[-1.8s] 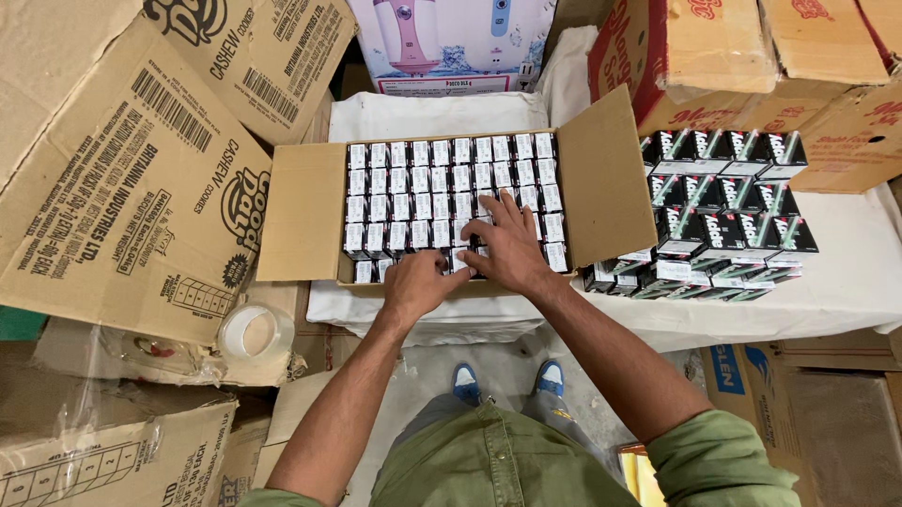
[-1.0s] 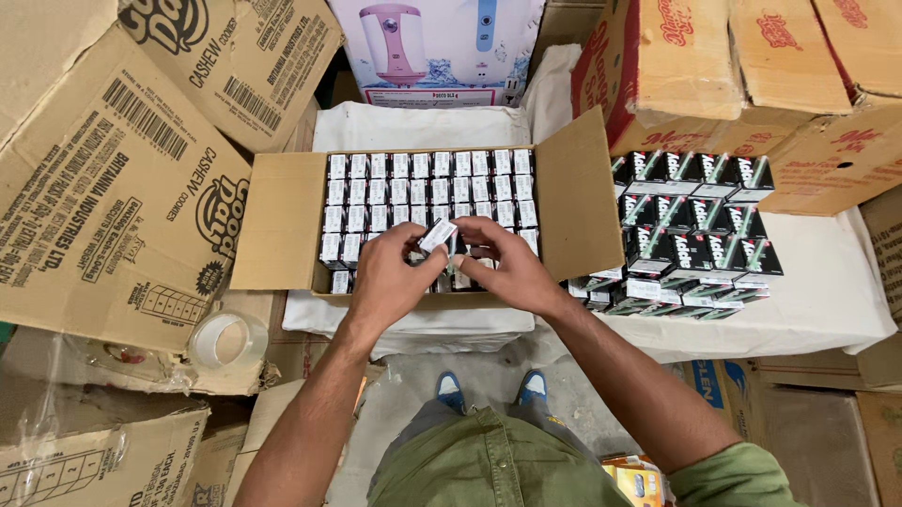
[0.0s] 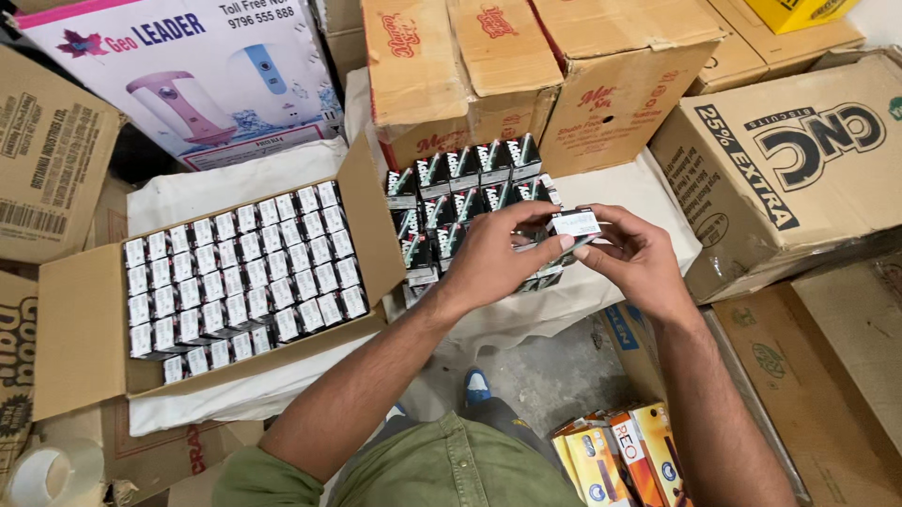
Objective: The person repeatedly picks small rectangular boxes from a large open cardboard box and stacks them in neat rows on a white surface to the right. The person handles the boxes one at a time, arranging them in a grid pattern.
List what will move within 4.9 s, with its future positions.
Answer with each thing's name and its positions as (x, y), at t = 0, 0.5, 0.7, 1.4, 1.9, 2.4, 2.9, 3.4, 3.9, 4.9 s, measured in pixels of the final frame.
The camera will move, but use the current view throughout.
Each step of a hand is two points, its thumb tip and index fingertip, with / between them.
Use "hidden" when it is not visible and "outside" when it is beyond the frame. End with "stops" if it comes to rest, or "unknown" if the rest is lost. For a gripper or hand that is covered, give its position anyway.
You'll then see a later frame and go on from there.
small black box with white label: (575, 228) (594, 270) (583, 268) (575, 264) stops
small black box with white label: hidden hidden hidden hidden hidden hidden hidden hidden (285, 324) (280, 264)
left hand: (569, 244)/(560, 210) (600, 310)/(584, 271) (599, 318)/(574, 277) (575, 313)/(560, 272) (543, 287)/(556, 236) (397, 231)/(397, 180) (201, 290)/(193, 246) (229, 331)/(236, 307) (260, 340)/(250, 339) (220, 284)/(211, 250)
right hand: (576, 255)/(583, 210) (598, 286)/(602, 256) (587, 284)/(588, 255) (580, 278)/(586, 257) (586, 218)/(587, 187) (422, 189)/(407, 150) (226, 270)/(195, 239) (261, 309)/(252, 298) (273, 326)/(262, 318) (267, 290)/(239, 236)

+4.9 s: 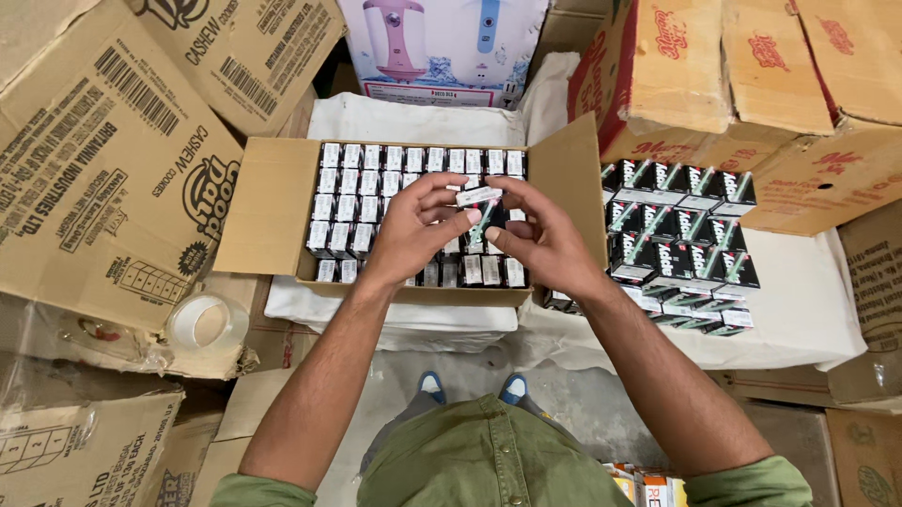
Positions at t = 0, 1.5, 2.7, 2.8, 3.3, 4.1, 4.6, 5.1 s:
small black box with white label: (481, 213) (837, 280) (749, 224) stops
small black box with white label: hidden hidden hidden hidden hidden (483, 263) (470, 262) (456, 260)
left hand: (475, 213)/(464, 178) (898, 324)/(821, 270) (846, 274)/(783, 242) (846, 282)/(792, 246) (818, 276)/(842, 237) (455, 230)/(467, 219) (459, 274)/(456, 265) (458, 272)/(452, 267)
right hand: (494, 233)/(493, 175) (814, 299)/(827, 273) (753, 248)/(769, 219) (765, 248)/(781, 221) (795, 231)/(811, 199) (495, 234)/(480, 215) (477, 279)/(475, 256) (462, 280)/(461, 252)

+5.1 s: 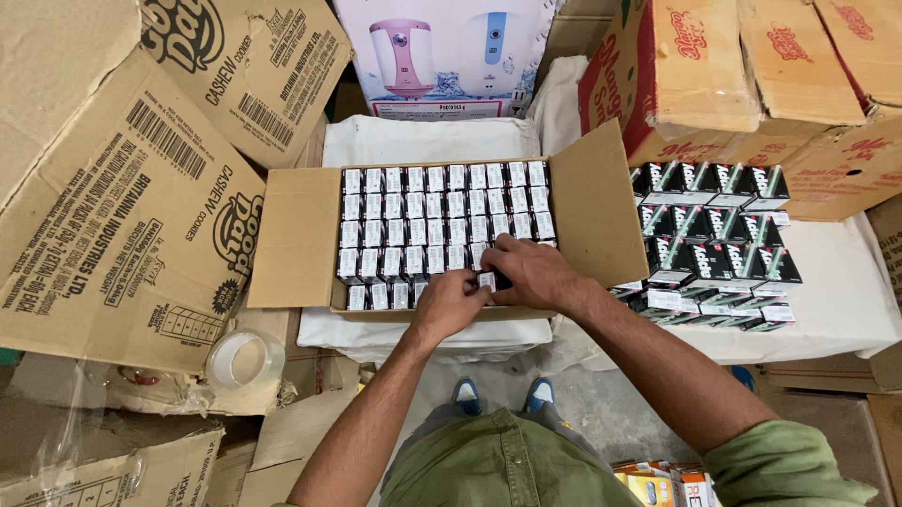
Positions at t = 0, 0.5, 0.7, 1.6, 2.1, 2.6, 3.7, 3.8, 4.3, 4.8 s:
small black box with white label: (488, 282) (491, 287) (492, 274) (836, 257) (858, 262) (791, 238) (783, 241) stops
left hand: (493, 295)/(484, 288) (492, 289)/(474, 299) (490, 274)/(473, 281) (853, 277)/(843, 237) outside/(878, 248) outside/(844, 239) (891, 278)/outside (859, 279)/(888, 243) (596, 250)/(600, 230) (531, 295)/(517, 294)
right hand: (496, 302)/(492, 273) (487, 308)/(494, 272) (494, 297)/(483, 258) (838, 282)/(851, 244) (829, 283)/(843, 258) (784, 259)/(791, 235) (866, 230)/(877, 200) (838, 228)/(848, 192) (621, 252)/(608, 223) (546, 290)/(521, 260)

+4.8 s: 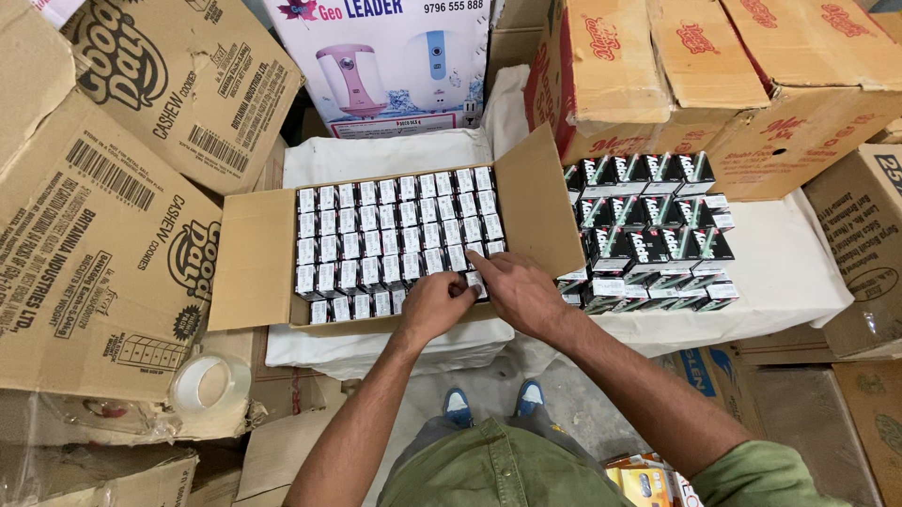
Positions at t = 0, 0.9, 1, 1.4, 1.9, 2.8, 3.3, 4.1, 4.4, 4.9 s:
small black box with white label: (475, 284) (455, 269) (465, 265) (559, 246) (757, 241) (742, 239) (732, 234) stops
left hand: (477, 291)/(467, 293) (453, 279)/(437, 281) (462, 269)/(448, 272) (560, 228)/(553, 230) (790, 239)/(771, 231) (825, 259)/(751, 232) (810, 260)/(752, 228) (793, 294)/(807, 252) (705, 309)/(722, 290) (518, 279)/(530, 261)
right hand: (494, 286)/(469, 259) (472, 290)/(460, 246) (477, 286)/(468, 240) (582, 261)/(581, 215) (763, 265)/(776, 226) (744, 256)/(748, 234) (733, 251)/(740, 226) (795, 237)/(809, 213) (729, 230)/(739, 200) (554, 250)/(550, 226)

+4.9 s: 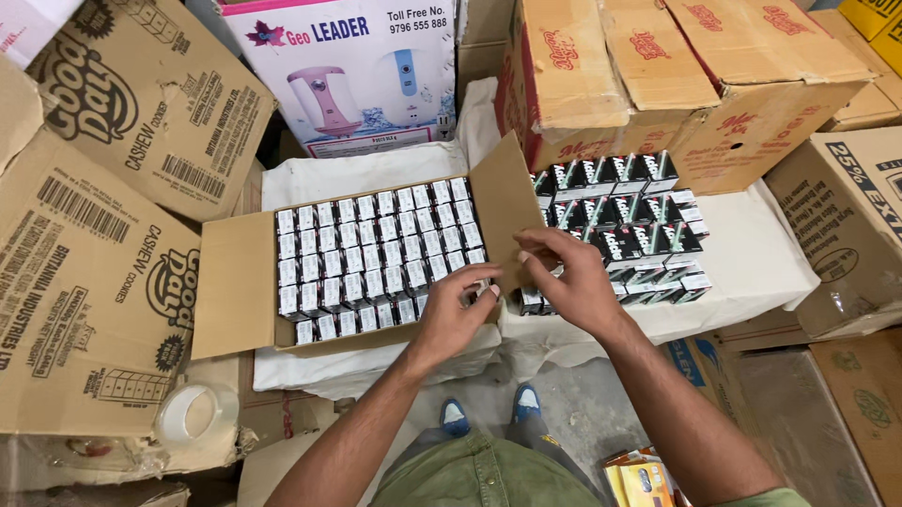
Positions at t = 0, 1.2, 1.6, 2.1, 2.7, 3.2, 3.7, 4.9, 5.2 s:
small black box with white label: hidden (458, 290) (459, 267) (568, 227) (759, 258) (740, 258) (709, 242) hidden hidden
left hand: (493, 285)/(504, 266) (470, 300)/(452, 318) (455, 276)/(447, 284) (571, 216)/(558, 223) (778, 267)/(747, 238) (808, 273)/(733, 254) (785, 276)/(723, 249) (767, 238)/(752, 187) (647, 216)/(644, 179)
right hand: (525, 253)/(519, 231) (476, 287)/(465, 280) (480, 276)/(461, 244) (589, 245)/(580, 203) (755, 284)/(762, 246) (731, 278)/(737, 253) (706, 269)/(706, 245) (743, 211)/(748, 169) (656, 197)/(653, 163)

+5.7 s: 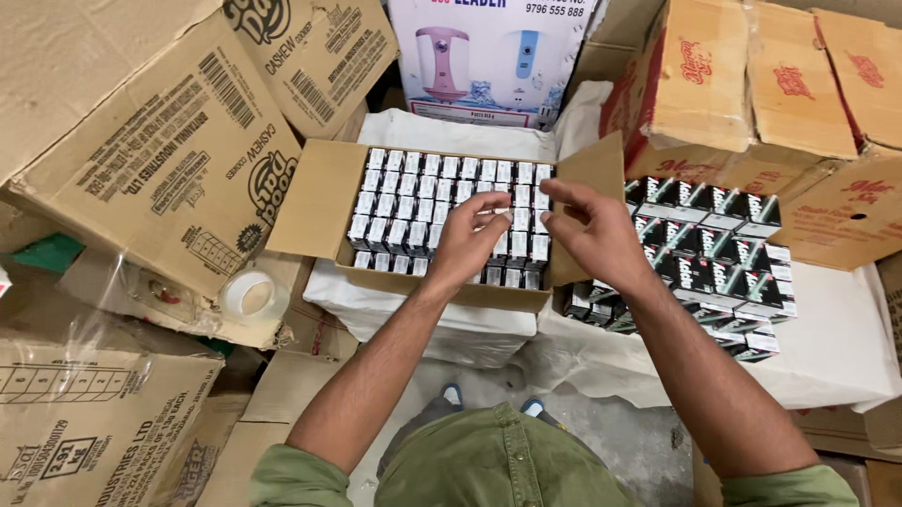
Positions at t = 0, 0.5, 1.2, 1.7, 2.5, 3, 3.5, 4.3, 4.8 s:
small black box with white label: (358, 228) (358, 228) (354, 227) (353, 229) (363, 219) (540, 250) (747, 340) (825, 339) (782, 322)
left hand: (509, 215)/(512, 193) (384, 236)/(378, 232) (334, 223)/(357, 237) (326, 223)/(348, 234) (334, 225)/(335, 224) (520, 237)/(528, 234) (749, 334)/(742, 315) (901, 385)/(816, 341) (814, 383)/(801, 373)
right hand: (549, 221)/(545, 182) (428, 242)/(425, 218) (355, 236)/(362, 215) (353, 246)/(355, 220) (363, 231)/(369, 190) (536, 259)/(545, 205) (766, 346)/(774, 315) (826, 359)/(833, 332) (789, 336)/(795, 311)

